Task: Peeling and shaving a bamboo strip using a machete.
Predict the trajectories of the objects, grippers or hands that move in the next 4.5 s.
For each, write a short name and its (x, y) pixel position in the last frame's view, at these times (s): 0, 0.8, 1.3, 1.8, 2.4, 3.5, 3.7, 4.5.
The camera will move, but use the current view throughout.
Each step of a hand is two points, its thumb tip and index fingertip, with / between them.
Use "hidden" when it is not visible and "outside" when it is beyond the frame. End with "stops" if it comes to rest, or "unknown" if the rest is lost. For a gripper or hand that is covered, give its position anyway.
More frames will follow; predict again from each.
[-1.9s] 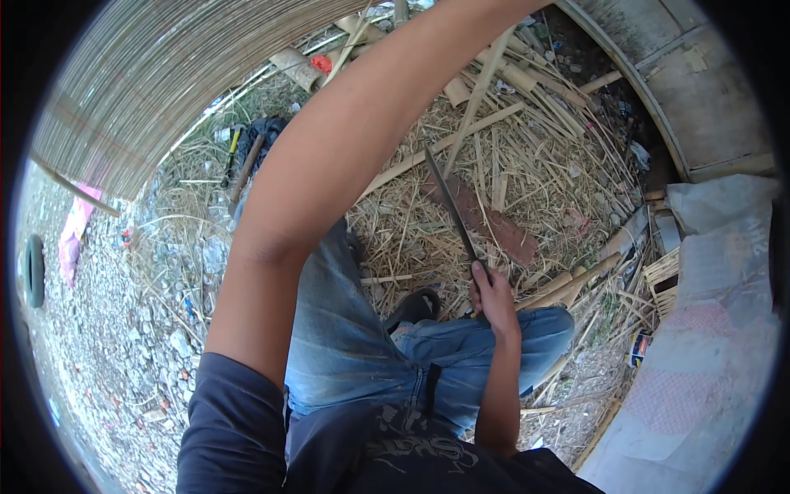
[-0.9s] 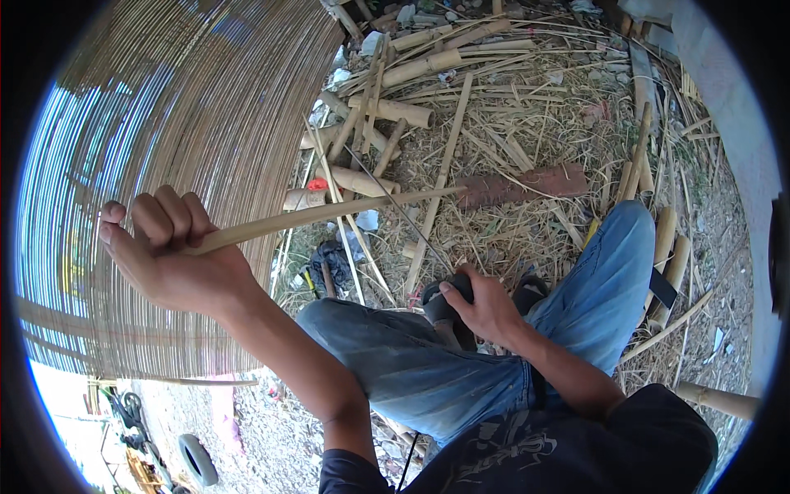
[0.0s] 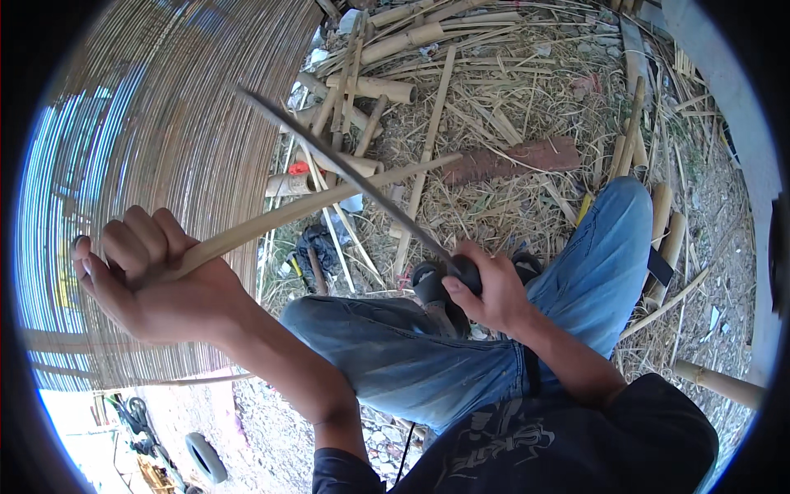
machete with black handle: (364, 185) (477, 209) (413, 189) (369, 217) (412, 199) (396, 181) (421, 189) (378, 229)
long flat bamboo strip: (309, 205) (353, 211) (367, 204) (359, 197) (369, 191) (342, 193) (358, 202) (351, 227)
left hand: (92, 256)/(108, 248) (102, 314)/(120, 327) (110, 304)/(129, 323) (101, 286)/(128, 312) (126, 249)/(142, 251) unknown
right hand: (443, 276)/(457, 259) (484, 238)/(497, 242) (464, 262)/(475, 251) (467, 272)/(480, 260) (468, 258)/(478, 250) (464, 266)/(476, 255) (465, 266)/(480, 258) (472, 290)/(485, 279)

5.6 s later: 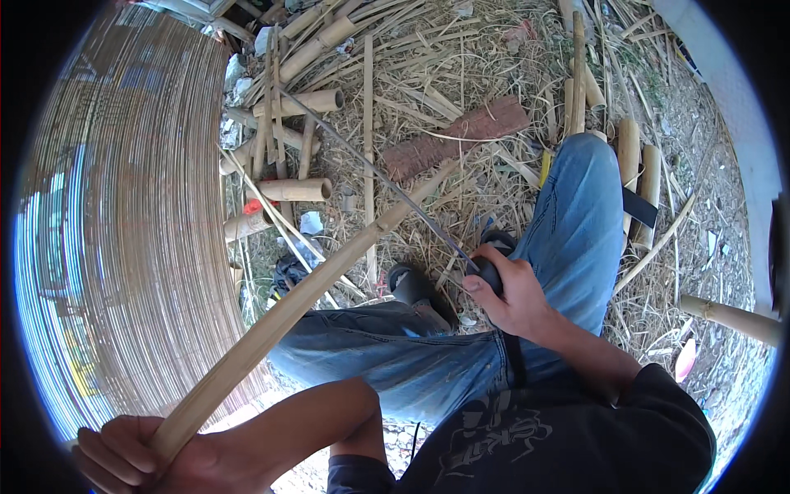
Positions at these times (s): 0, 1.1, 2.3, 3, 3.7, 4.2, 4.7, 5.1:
machete with black handle: (391, 186) (295, 242) (352, 236) (325, 213) (326, 221) (319, 223) (363, 227) (262, 294)
long flat bamboo strip: (309, 291) (244, 292) (256, 301) (285, 288) (285, 297) (266, 283) (271, 288) (270, 276)
right hand: (461, 287)/(473, 268) (382, 312)/(400, 282) (412, 278)/(426, 269) (416, 291)/(433, 270) (411, 291)/(428, 274) (403, 299)/(421, 277) (425, 284)/(440, 267) (383, 320)/(403, 297)

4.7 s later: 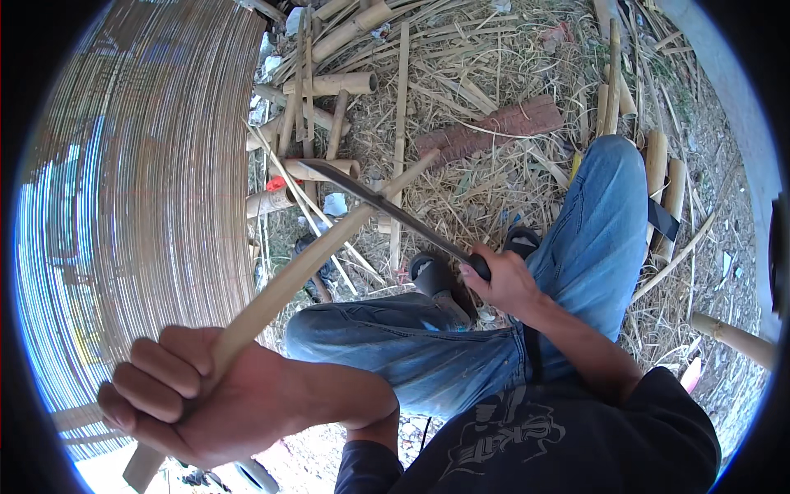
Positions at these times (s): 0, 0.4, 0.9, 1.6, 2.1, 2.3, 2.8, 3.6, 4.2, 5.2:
machete with black handle: (395, 211) (287, 271) (326, 215) (411, 198) (340, 246) (403, 207) (407, 214) (422, 220) (418, 213) (404, 198)
long flat bamboo strip: (309, 262) (306, 250) (305, 250) (341, 251) (338, 260) (359, 252) (338, 248) (315, 248) (301, 228) (303, 228)
left hand: (114, 402)/(153, 427) (106, 395)/(152, 423) (109, 393)/(143, 413) (150, 466)/(146, 458) (149, 467)/(131, 448) (175, 493)/(137, 475) (153, 455)/(166, 437) (118, 447)/(142, 445) (95, 395)/(122, 378) (97, 378)/(126, 382)
right hand: (454, 274)/(468, 259) (412, 307)/(432, 285) (413, 259)/(431, 258) (460, 253)/(473, 250) (434, 295)/(451, 285) (464, 271)/(475, 264) (463, 267)/(478, 262) (477, 275)/(495, 266) (467, 270)/(487, 269) (454, 241)/(470, 238)

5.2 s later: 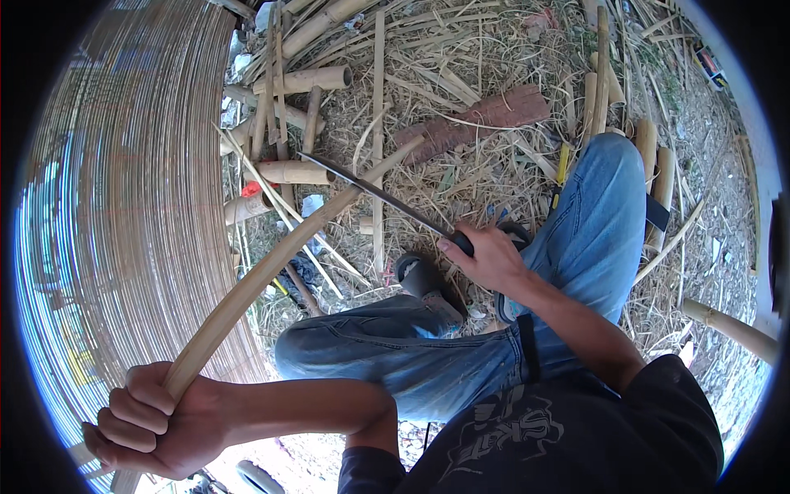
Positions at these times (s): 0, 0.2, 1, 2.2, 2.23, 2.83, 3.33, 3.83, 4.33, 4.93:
machete with black handle: (388, 199) (336, 218) (366, 173) (297, 218) (314, 209) (277, 223) (371, 171) (455, 175) (327, 199) (310, 221)
long flat bamboo strip: (281, 253) (283, 258) (272, 253) (283, 283) (284, 284) (274, 280) (265, 279) (267, 274) (269, 272) (260, 271)
left hand: (101, 450)/(128, 448) (102, 460)/(141, 465) (103, 443)/(139, 450) outside/(157, 492) outside/(154, 491) (135, 475)/(149, 477) (131, 474)/(145, 477) (127, 465)/(140, 464) outside/(148, 468) (124, 466)/(148, 452)
right hand: (444, 243)/(460, 237) (412, 263)/(432, 252) (413, 212)/(436, 212) (396, 224)/(409, 212) (403, 218)/(416, 208) (369, 224)/(382, 210) (422, 194)/(440, 196) (458, 183)/(477, 199) (395, 212)/(415, 207) (381, 243)/(406, 235)

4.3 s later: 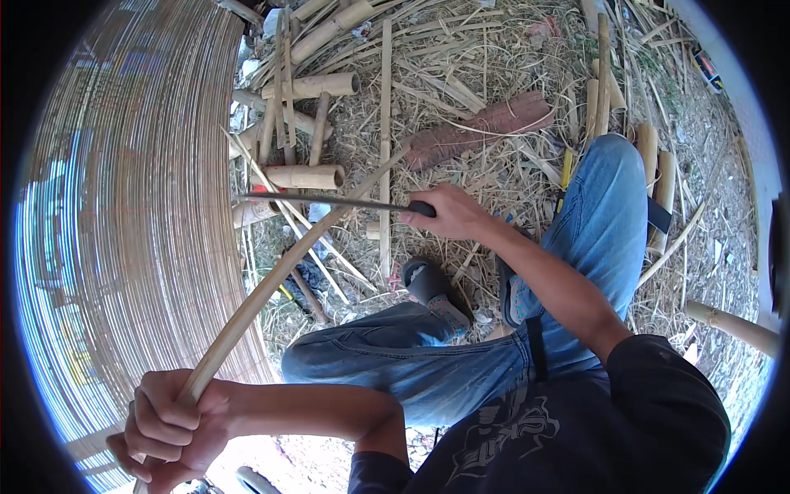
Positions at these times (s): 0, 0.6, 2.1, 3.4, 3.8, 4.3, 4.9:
machete with black handle: (339, 201) (322, 222) (442, 175) (392, 181) (437, 175) (386, 183) (338, 210)
long flat bamboo strip: (284, 267) (274, 267) (285, 252) (283, 244) (278, 246) (279, 245) (270, 257)
left hand: (146, 491)/(147, 463) (121, 460)/(148, 447) (112, 427)/(137, 417) (132, 429)/(149, 405) (128, 428)/(144, 402) (128, 430)/(143, 404) (133, 412)/(143, 398)
right hand: (407, 215)/(426, 211) (393, 245)/(417, 238) (452, 200)/(468, 214) (424, 213)/(444, 218) (448, 199)/(463, 209) (425, 213)/(442, 214) (391, 241)/(409, 233)

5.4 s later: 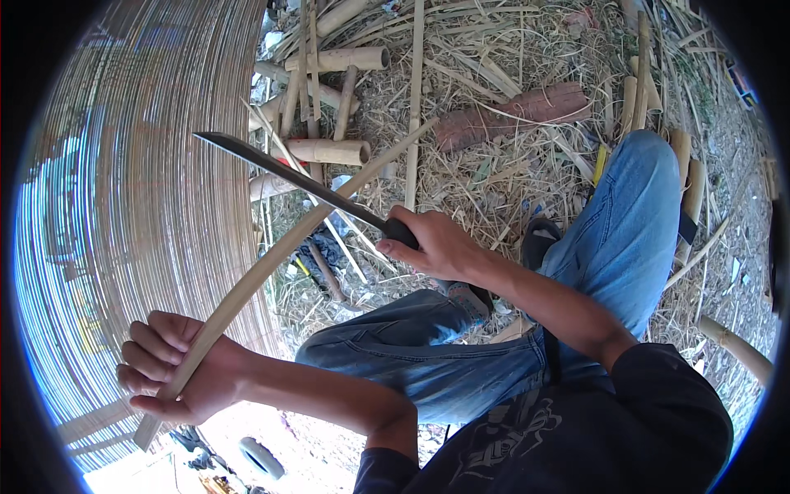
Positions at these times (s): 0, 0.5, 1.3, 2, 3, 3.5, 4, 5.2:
machete with black handle: (309, 185) (337, 186) (454, 48) (166, 146) (319, 238) (392, 262) (472, 143) (417, 161)
long flat bamboo strip: (290, 242) (303, 242) (249, 345) (256, 438) (419, 331) (445, 240) (417, 98) (442, 102)
left hand: (131, 412)/(153, 394) (151, 374)/(175, 369) (165, 468)/(174, 472) outside (394, 391)/(381, 380) (437, 317)/(444, 312) (460, 178)/(459, 173) (474, 178)/(468, 168)
right hand: (378, 246)/(398, 238) (406, 226)/(421, 224) (459, 138)/(474, 148) (354, 298)/(349, 265) (460, 229)/(445, 220) (464, 197)/(449, 193) (477, 134)/(475, 122) (481, 159)/(492, 134)

